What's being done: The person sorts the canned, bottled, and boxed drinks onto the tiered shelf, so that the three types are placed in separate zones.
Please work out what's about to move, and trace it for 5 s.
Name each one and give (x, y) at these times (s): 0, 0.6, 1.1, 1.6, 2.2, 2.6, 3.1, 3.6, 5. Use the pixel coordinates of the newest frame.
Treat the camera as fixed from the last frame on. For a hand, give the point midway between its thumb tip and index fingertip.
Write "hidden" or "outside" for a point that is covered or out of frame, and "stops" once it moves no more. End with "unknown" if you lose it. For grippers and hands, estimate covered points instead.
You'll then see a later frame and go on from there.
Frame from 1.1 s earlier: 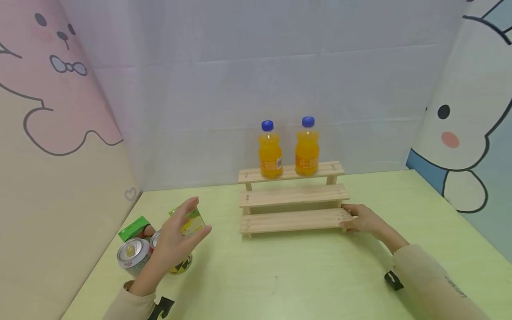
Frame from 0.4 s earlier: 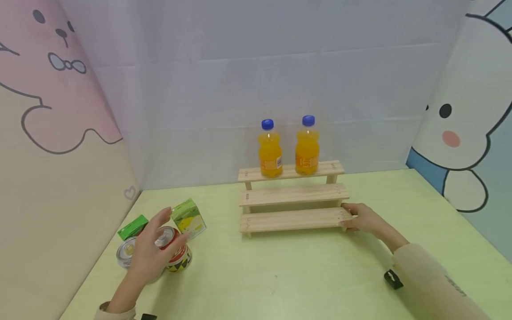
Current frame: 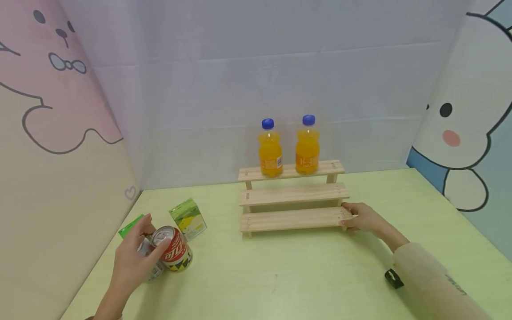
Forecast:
silver drink can: (150, 264) (150, 264) (150, 264) (143, 257) (141, 259) (135, 261) (131, 260) (121, 259) (115, 243)
left hand: (158, 228) (137, 237) (130, 244) (135, 249) (136, 250) (132, 250) (124, 248) (114, 244) (113, 222)

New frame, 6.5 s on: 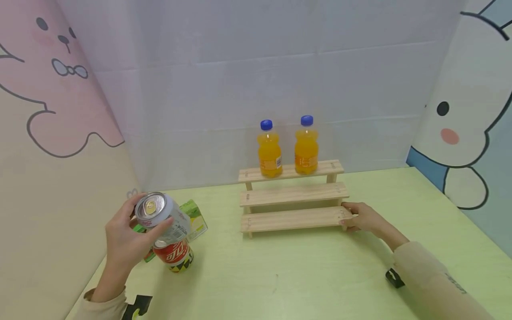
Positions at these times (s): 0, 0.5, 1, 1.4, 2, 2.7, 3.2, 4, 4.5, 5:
silver drink can: (163, 218) (179, 215) (191, 212) (202, 211) (216, 208) (227, 206) (236, 203) (255, 200) (265, 199) (273, 196)
left hand: (158, 209) (177, 207) (189, 204) (202, 203) (215, 200) (226, 197) (236, 194) (256, 190) (266, 190) (274, 187)

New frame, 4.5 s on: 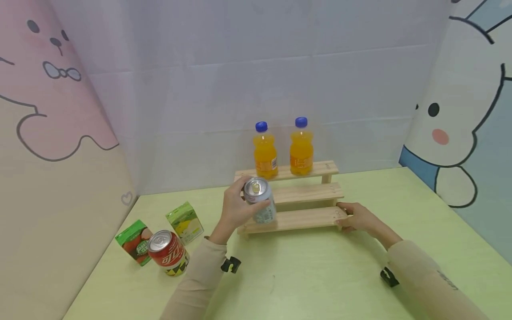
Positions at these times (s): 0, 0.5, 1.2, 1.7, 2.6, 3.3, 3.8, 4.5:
silver drink can: (261, 200) (269, 197) (285, 194) (293, 188) (302, 181) stops
left hand: (262, 191) (270, 188) (286, 182) (295, 178) (302, 170) (303, 170) (293, 180) (281, 191)

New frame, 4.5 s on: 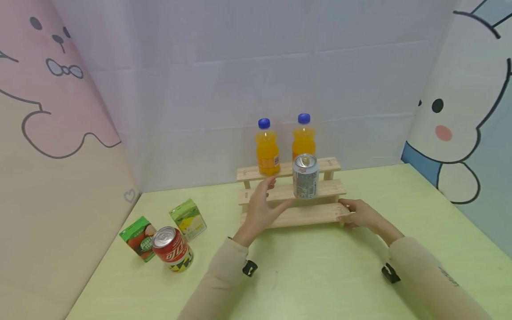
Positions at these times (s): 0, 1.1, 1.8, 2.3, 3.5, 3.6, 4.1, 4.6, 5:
left hand: (283, 188) (256, 209) (236, 224) (215, 229) (170, 235) (168, 236) (162, 238) (170, 238) (171, 239)

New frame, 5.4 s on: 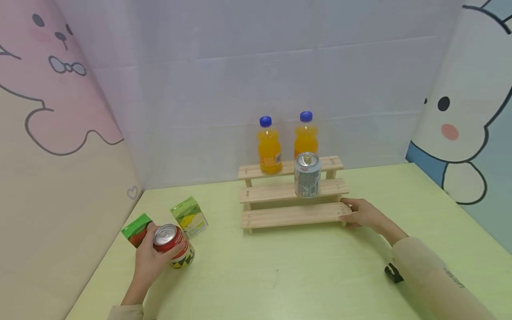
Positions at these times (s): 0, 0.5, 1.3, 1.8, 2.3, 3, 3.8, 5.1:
red cola can: (174, 246) (174, 244) (178, 238) (183, 231) (193, 227) (208, 217) (224, 208) (242, 198)
left hand: (173, 237) (173, 236) (178, 229) (182, 222) (192, 217) (209, 209) (226, 199) (246, 189)

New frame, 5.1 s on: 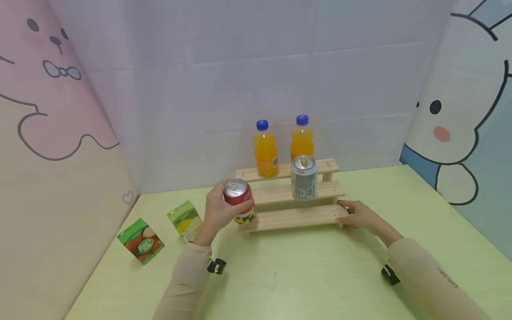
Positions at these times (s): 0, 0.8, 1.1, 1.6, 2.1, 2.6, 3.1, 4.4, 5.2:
red cola can: (240, 201) (251, 194) (255, 192) (260, 186) (264, 183) stops
left hand: (243, 192) (255, 184) (259, 180) (263, 174) (267, 171) (268, 170) (264, 172) (234, 197) (205, 210)

